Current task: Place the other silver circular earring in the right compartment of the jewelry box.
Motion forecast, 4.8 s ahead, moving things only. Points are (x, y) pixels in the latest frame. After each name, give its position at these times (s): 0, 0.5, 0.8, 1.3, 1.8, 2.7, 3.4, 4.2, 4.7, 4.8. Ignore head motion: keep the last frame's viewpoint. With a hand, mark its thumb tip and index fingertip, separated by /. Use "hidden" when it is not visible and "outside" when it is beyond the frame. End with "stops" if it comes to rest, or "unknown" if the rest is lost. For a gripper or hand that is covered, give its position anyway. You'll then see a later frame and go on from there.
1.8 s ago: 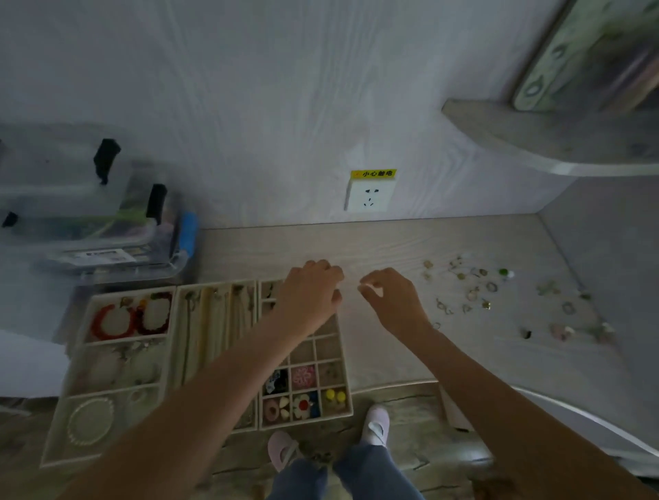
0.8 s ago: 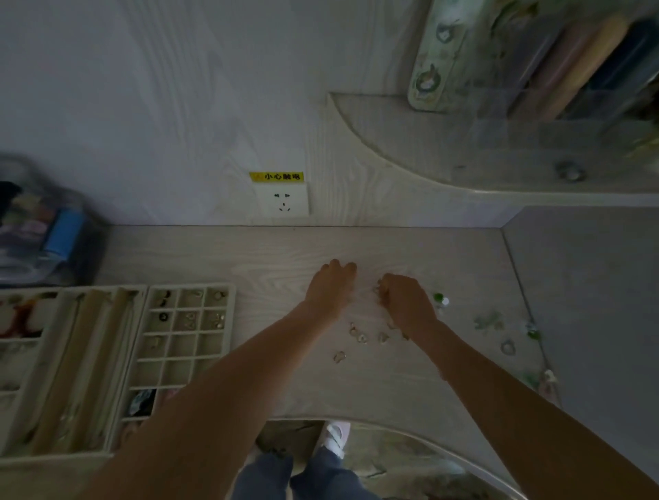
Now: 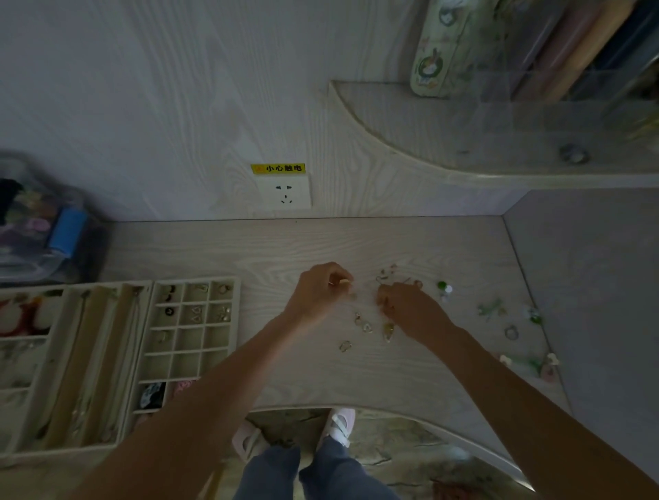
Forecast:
silver circular earring: (381, 301) (383, 319) (374, 321) (311, 296) (159, 303) (70, 314) (122, 314) (131, 322) stops
black circular earring: (345, 280) (351, 291) (347, 295) (308, 293) hidden hidden hidden hidden hidden hidden
left hand: (350, 282)/(352, 279) (345, 290)/(355, 288) (333, 299)/(351, 295) (318, 286)/(314, 293) (186, 286)/(183, 306) (111, 298)/(122, 301) (125, 304)/(135, 312) (131, 307)/(139, 317) (134, 308)/(133, 324) (133, 308)/(133, 324)
right hand: (384, 303)/(378, 302) (387, 318)/(380, 318) (376, 319)/(373, 311) (314, 302)/(313, 294) (195, 289)/(186, 292) (116, 309)/(121, 307) (158, 310)/(157, 308) (163, 317)/(163, 313) (167, 307)/(165, 312) (168, 308)/(166, 313)

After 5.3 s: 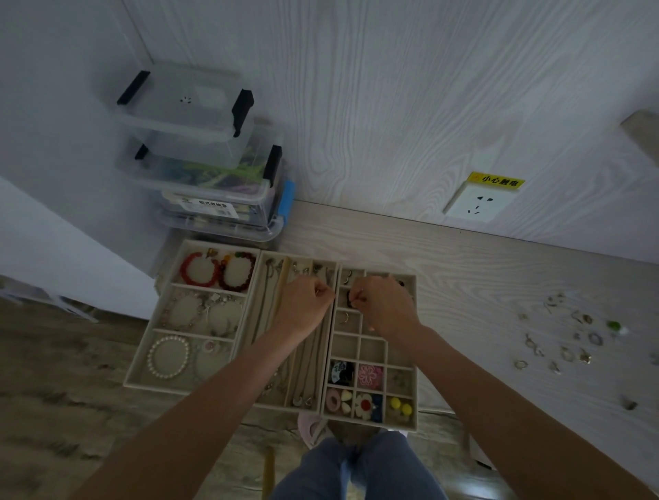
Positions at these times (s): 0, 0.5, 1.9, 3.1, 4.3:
black circular earring: hidden (353, 293) (387, 320) (377, 324) (379, 322)
left hand: (329, 286)/(327, 298) (344, 296)/(352, 282) (381, 322)/(383, 318) (339, 306)/(347, 291) (352, 305)/(356, 288)
right hand: (358, 294)/(352, 297) (366, 289)/(356, 288) (381, 317)/(390, 320) (379, 323)/(375, 315) (378, 318)/(381, 311)

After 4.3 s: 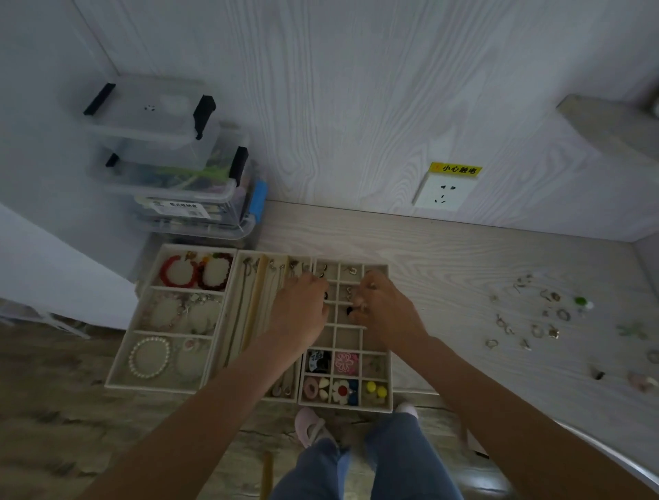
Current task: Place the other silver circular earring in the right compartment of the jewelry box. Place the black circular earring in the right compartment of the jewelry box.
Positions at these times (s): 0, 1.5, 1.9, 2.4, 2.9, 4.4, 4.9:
black circular earring: (598, 374) (590, 355) (479, 324) (357, 313) (350, 316) stops
left hand: (325, 296)/(329, 279) (533, 352)/(536, 323) (399, 315)/(400, 296) (323, 307)/(330, 286) (344, 317)/(346, 314) (346, 311)/(330, 305) (349, 324)/(343, 320)
right hand: (352, 307)/(355, 301) (565, 351)/(561, 352) (457, 319)/(464, 312) (362, 313)/(354, 312) (360, 314)/(351, 320) (365, 312)/(345, 295) (369, 313)/(349, 300)

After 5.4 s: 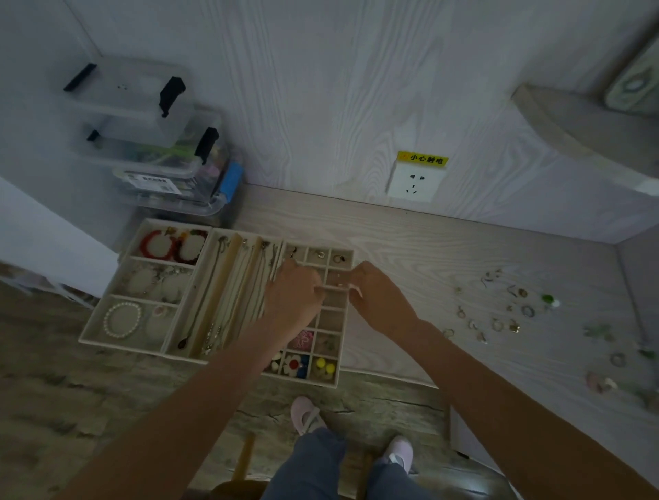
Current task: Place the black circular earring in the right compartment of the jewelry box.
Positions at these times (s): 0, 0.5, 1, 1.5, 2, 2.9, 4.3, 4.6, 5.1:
gold square earring: (497, 325) (496, 326) (495, 327) (495, 329) (497, 333) hidden (283, 284) stops
small gold hoop earring: (448, 333) (448, 333) (448, 333) (448, 333) (448, 333) (410, 309) (276, 283) (278, 285) hidden
left hand: (319, 282)/(320, 283) (434, 308)/(461, 292) (447, 320)/(466, 295) (446, 313)/(446, 309) (439, 314)/(441, 312) (408, 312)/(415, 313) (280, 285)/(281, 286) (279, 288)/(282, 284) (266, 275)/(271, 274)
right hand: (355, 287)/(341, 279) (503, 320)/(484, 302) (494, 324)/(496, 322) (495, 323)/(496, 324) (497, 329)/(492, 331) (431, 325)/(442, 327) (285, 282)/(284, 278) (285, 283)/(284, 279) (300, 286)/(294, 287)

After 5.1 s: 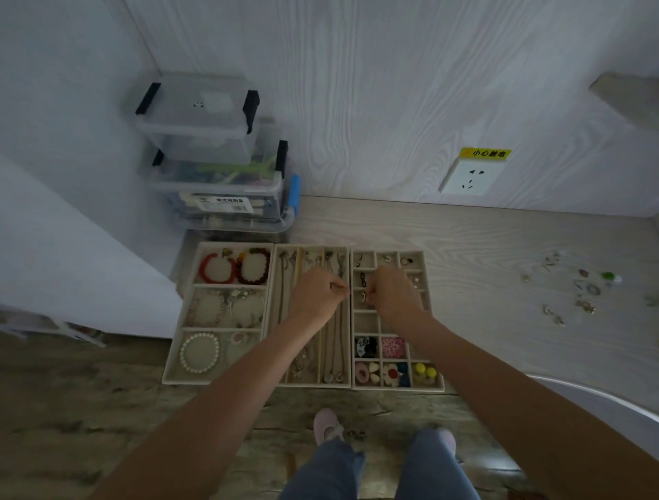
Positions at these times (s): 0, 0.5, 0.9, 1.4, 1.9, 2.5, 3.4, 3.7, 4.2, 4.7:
small gold hoop earring: hidden hidden hidden hidden hidden (387, 287) (413, 287) (418, 287) (421, 271) (413, 293)
left hand: (349, 286)/(350, 285) (355, 289)/(359, 286) (349, 293)/(361, 293) (349, 293)/(362, 293) (350, 280)/(362, 292) (386, 296)/(391, 285) (398, 284)/(404, 280) (416, 290)/(421, 285) (419, 272)/(416, 270) (419, 288)/(415, 290)
right hand: (379, 293)/(371, 295) (387, 288)/(376, 287) (378, 293)/(374, 291) (377, 294)/(371, 285) (375, 285)/(373, 282) (380, 285)/(381, 281) (416, 284)/(418, 282) (425, 286)/(421, 281) (424, 269)/(420, 271) (424, 291)/(422, 294)

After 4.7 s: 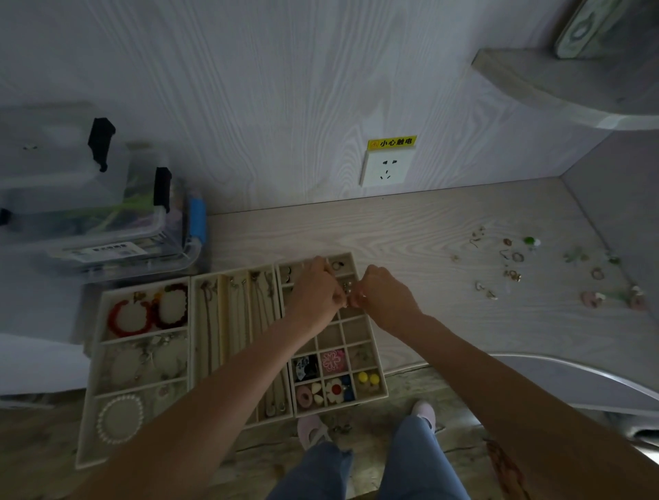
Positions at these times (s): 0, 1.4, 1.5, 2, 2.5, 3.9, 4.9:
small gold hoop earring: (348, 299) (349, 307) (349, 307) (347, 307) (346, 296) (301, 342) hidden
left hand: (350, 295)/(347, 296) (327, 306)/(351, 290) (326, 306)/(349, 291) (319, 302)/(348, 283) (329, 311)/(344, 284) (268, 342)/(284, 324) (300, 331)/(312, 311)
right hand: (356, 296)/(356, 298) (356, 298)/(359, 293) (356, 298)/(359, 291) (353, 298)/(354, 293) (361, 290)/(348, 294) (298, 337)/(296, 332) (323, 322)/(315, 322)

